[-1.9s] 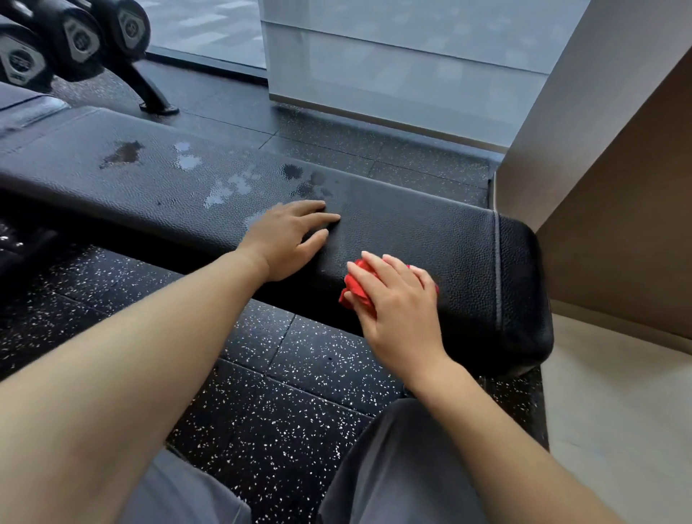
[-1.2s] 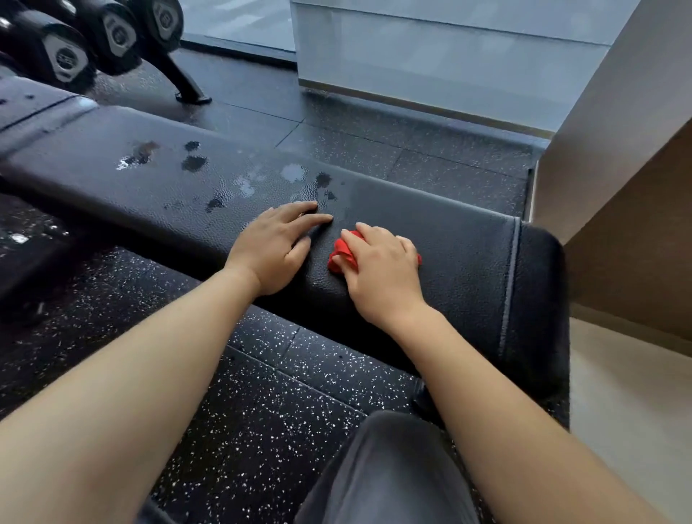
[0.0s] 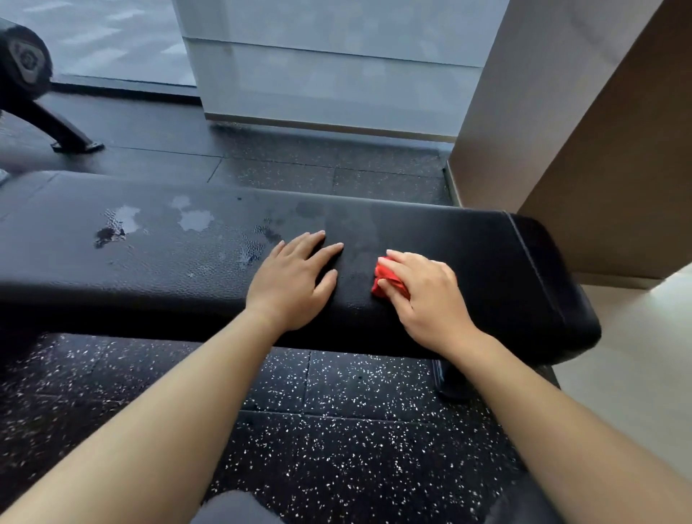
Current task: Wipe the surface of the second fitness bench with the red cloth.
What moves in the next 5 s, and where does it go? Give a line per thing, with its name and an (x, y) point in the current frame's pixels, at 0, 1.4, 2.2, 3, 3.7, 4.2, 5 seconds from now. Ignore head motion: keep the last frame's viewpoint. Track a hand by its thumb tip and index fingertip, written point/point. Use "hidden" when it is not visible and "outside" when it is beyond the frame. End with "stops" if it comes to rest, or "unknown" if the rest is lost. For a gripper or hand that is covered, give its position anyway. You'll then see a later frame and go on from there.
red cloth: (389, 280) (363, 242) (343, 197) (352, 223) (364, 301) (328, 267) (302, 220)
left hand: (334, 270)/(338, 241) (336, 270)/(330, 232) (334, 267)/(328, 234) (328, 267)/(326, 237) (296, 268)/(298, 243) (286, 268)/(284, 238) (287, 270)/(277, 232)
right hand: (379, 278)/(378, 261) (356, 243)/(355, 220) (338, 197)/(340, 200) (346, 226)/(342, 207) (364, 314)/(353, 288) (324, 274)/(322, 249) (297, 221)/(296, 200)

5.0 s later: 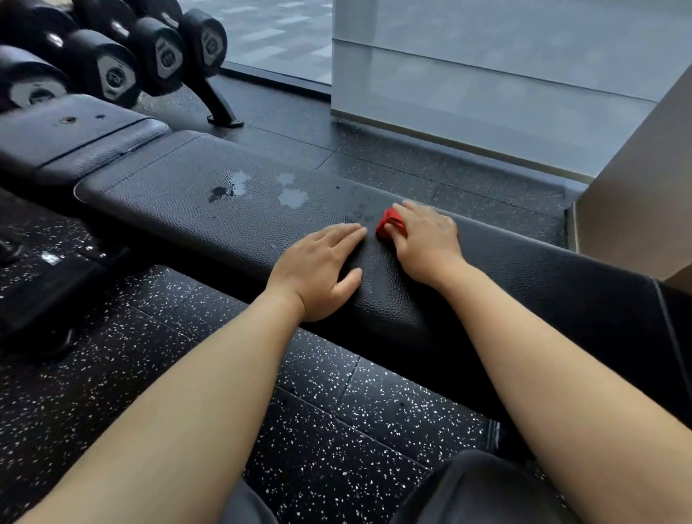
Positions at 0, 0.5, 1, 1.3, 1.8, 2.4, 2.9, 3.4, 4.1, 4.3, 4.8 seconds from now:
red cloth: (393, 223) (398, 245) (389, 194) (410, 227) (398, 215) (390, 295) (348, 285) (342, 253) (351, 248) (349, 258) (358, 230)
left hand: (362, 268)/(363, 228) (364, 268)/(362, 230) (359, 266)/(360, 231) (361, 268)/(361, 231) (360, 266)/(360, 232) (329, 254)/(339, 224) (313, 249)/(325, 218) (314, 249)/(325, 219) (317, 249)/(324, 214) (318, 248)/(324, 214) (323, 236)/(329, 209)
right hand: (387, 222)/(392, 202) (390, 247)/(394, 222) (384, 192)/(389, 191) (404, 230)/(404, 211) (394, 215)/(393, 200) (382, 302)/(379, 274) (339, 292)/(343, 266) (335, 255)/(340, 229) (341, 246)/(351, 228) (340, 265)/(352, 242) (351, 232)/(358, 210)

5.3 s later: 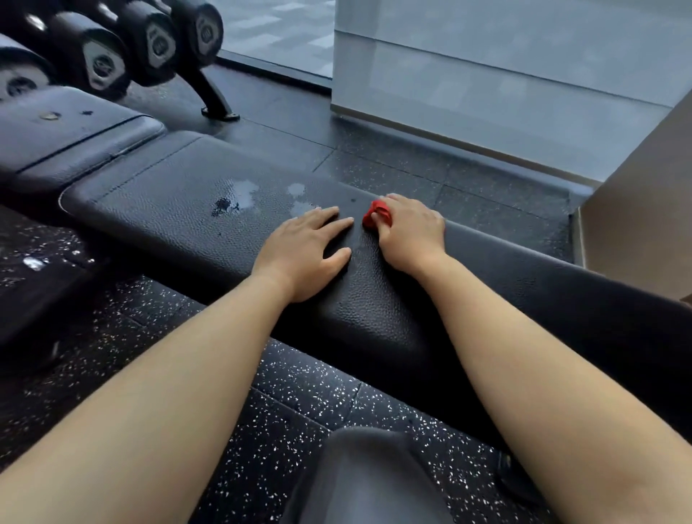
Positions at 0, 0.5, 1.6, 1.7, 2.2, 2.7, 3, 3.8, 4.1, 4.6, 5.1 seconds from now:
red cloth: (378, 213) (383, 245) (374, 215) (372, 204) (368, 253) (330, 236) (328, 256) (333, 260) (331, 207) (328, 201) (332, 214)
left hand: (350, 246)/(353, 211) (350, 245)/(353, 210) (353, 249)/(352, 213) (352, 248)/(351, 211) (328, 241)/(335, 216) (299, 246)/(311, 216) stops
right hand: (375, 211)/(375, 205) (378, 246)/(380, 221) (370, 215)/(370, 196) (368, 203)/(367, 190) (363, 254)/(360, 231) (324, 233)/(322, 215) (321, 255)/(319, 230) (325, 263)/(324, 233) (325, 208)/(325, 191) (325, 204)/(321, 191) (327, 214)/(326, 194)

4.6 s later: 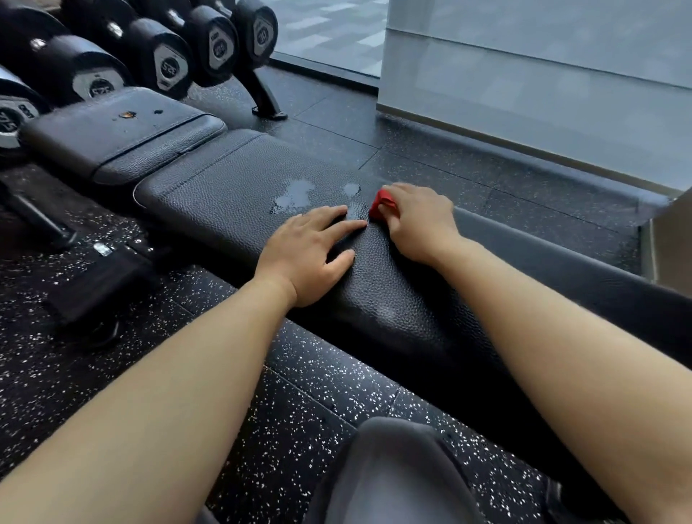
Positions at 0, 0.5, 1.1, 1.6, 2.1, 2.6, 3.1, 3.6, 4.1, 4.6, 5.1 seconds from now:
red cloth: (384, 203) (388, 217) (412, 320) (398, 318) (391, 329) (345, 290) (337, 235) (346, 235) (336, 243) (350, 176) (336, 201)
left hand: (354, 251)/(365, 218) (355, 249)/(366, 218) (352, 253)/(362, 219) (353, 250)/(361, 218) (316, 235)/(338, 216) (303, 229)/(334, 211) (309, 224)/(331, 200) (309, 225)/(323, 193) (310, 225)/(315, 186) (308, 222)/(319, 181) (314, 226)/(318, 184)
right hand: (381, 206)/(376, 193) (384, 216)/(382, 196) (409, 326)/(394, 292) (398, 328)/(388, 298) (384, 345)/(385, 301) (338, 299)/(351, 269) (325, 238)/(339, 217) (336, 236)/(348, 218) (326, 251)/(337, 224) (343, 176)/(350, 177) (328, 206)/(335, 191)

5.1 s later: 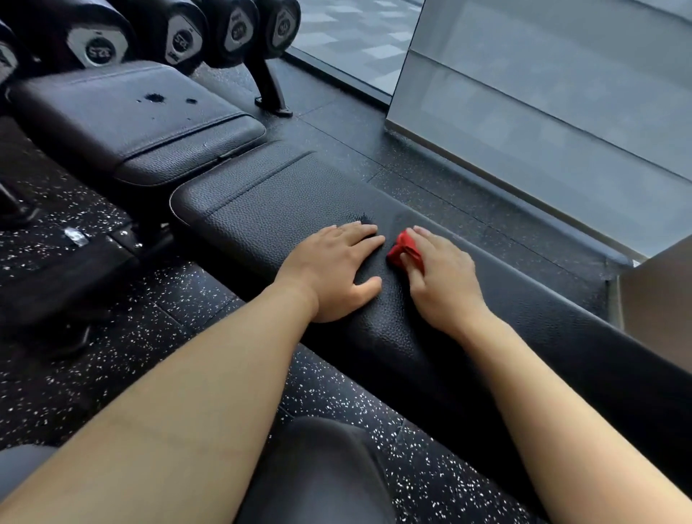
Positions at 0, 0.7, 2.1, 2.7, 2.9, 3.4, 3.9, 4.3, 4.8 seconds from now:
red cloth: (405, 248) (402, 216) (371, 275) (364, 313) (366, 324) (375, 232) (371, 210) (361, 246) (349, 207)
left hand: (385, 276)/(388, 227) (386, 277)/(386, 231) (336, 256)/(348, 223) (331, 253)/(345, 221) (331, 253)/(345, 220) (332, 250)/(344, 221) (334, 251)/(342, 216) (300, 212)/(303, 180) (303, 210)/(307, 176)
right hand: (402, 255)/(400, 235) (399, 216)/(399, 199) (365, 279)/(365, 250) (359, 323)/(360, 291) (361, 339)/(365, 307) (375, 231)/(378, 210) (372, 209)/(373, 192) (356, 247)/(357, 219) (344, 206)/(348, 186)

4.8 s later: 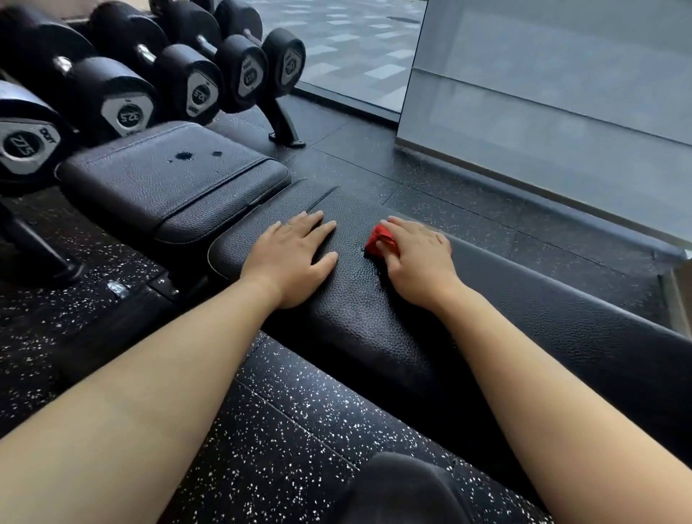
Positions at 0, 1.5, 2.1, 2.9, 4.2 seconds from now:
red cloth: (382, 240) (443, 252) (439, 263) (392, 341) (311, 302)
left hand: (336, 250)/(336, 214) (341, 255)/(337, 222) (340, 263)/(337, 225) (325, 273)/(331, 238) (288, 231)/(306, 209)
right hand: (377, 241)/(378, 219) (439, 254)/(435, 234) (435, 267)/(432, 247) (388, 343)/(375, 315) (302, 312)/(321, 280)

